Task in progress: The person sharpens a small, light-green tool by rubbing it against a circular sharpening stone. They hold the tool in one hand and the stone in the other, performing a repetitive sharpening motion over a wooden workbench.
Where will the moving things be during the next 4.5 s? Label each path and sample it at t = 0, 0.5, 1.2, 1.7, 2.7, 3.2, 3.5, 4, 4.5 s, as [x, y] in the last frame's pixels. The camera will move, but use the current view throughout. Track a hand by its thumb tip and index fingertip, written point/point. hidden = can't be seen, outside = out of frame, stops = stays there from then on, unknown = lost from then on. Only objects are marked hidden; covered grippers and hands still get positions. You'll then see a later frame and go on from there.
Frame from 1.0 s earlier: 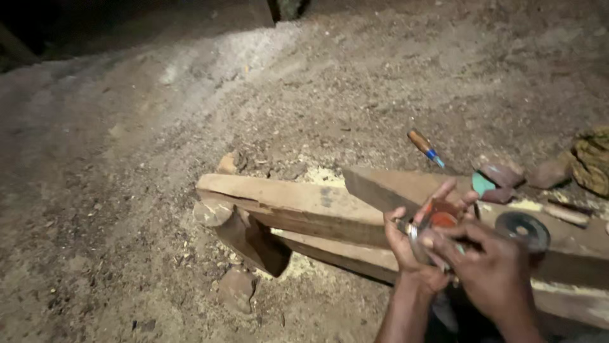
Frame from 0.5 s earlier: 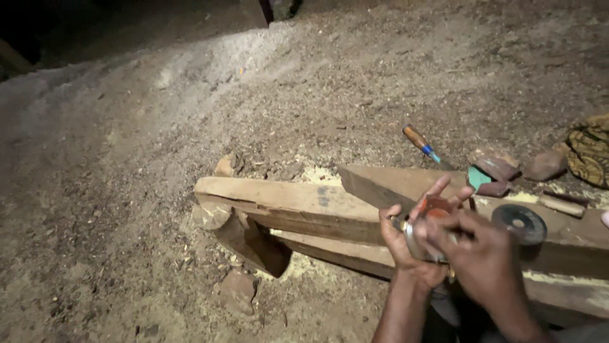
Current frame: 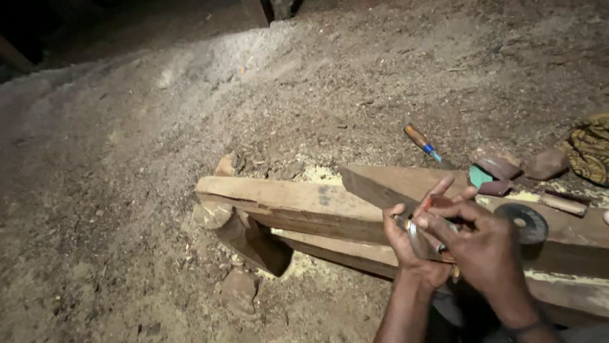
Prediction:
orange and metal round cutter head: [430, 227] [431, 229] [432, 230] [431, 230] [431, 227] [430, 227] [419, 231] [405, 219] [416, 226]
small maroon sandpaper piece with green backing: [439, 240] [441, 243] [441, 259] [440, 259] [436, 245] [465, 226] [463, 223] [411, 245] [414, 257]
left hand: [397, 207]/[453, 181] [395, 209]/[451, 183] [391, 206]/[444, 173] [387, 205]/[441, 174] [388, 206]/[443, 173] [375, 206]/[435, 169] [359, 207]/[426, 169] [361, 207]/[405, 173] [372, 211]/[421, 179]
right hand: [429, 236]/[437, 227] [431, 237]/[435, 225] [432, 235]/[435, 227] [429, 233]/[432, 224] [431, 224]/[439, 217] [464, 222]/[471, 206] [465, 219]/[466, 205] [402, 240]/[407, 228] [403, 238]/[405, 225]

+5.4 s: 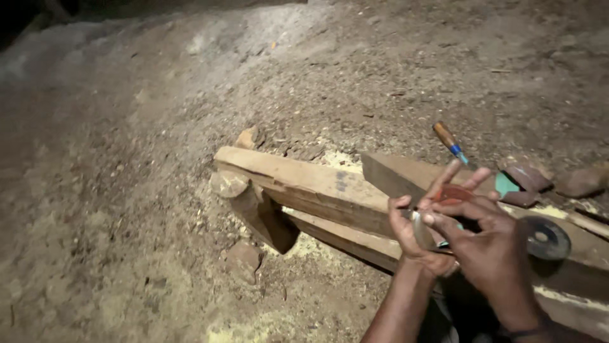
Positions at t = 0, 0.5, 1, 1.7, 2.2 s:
small maroon sandpaper piece with green backing: [442, 237] [445, 233] [440, 235] [444, 244] [439, 256]
right hand: [436, 226]/[439, 214] [435, 221]/[440, 206] [437, 224]/[441, 210] [441, 227]/[447, 225] [434, 236]/[439, 225]

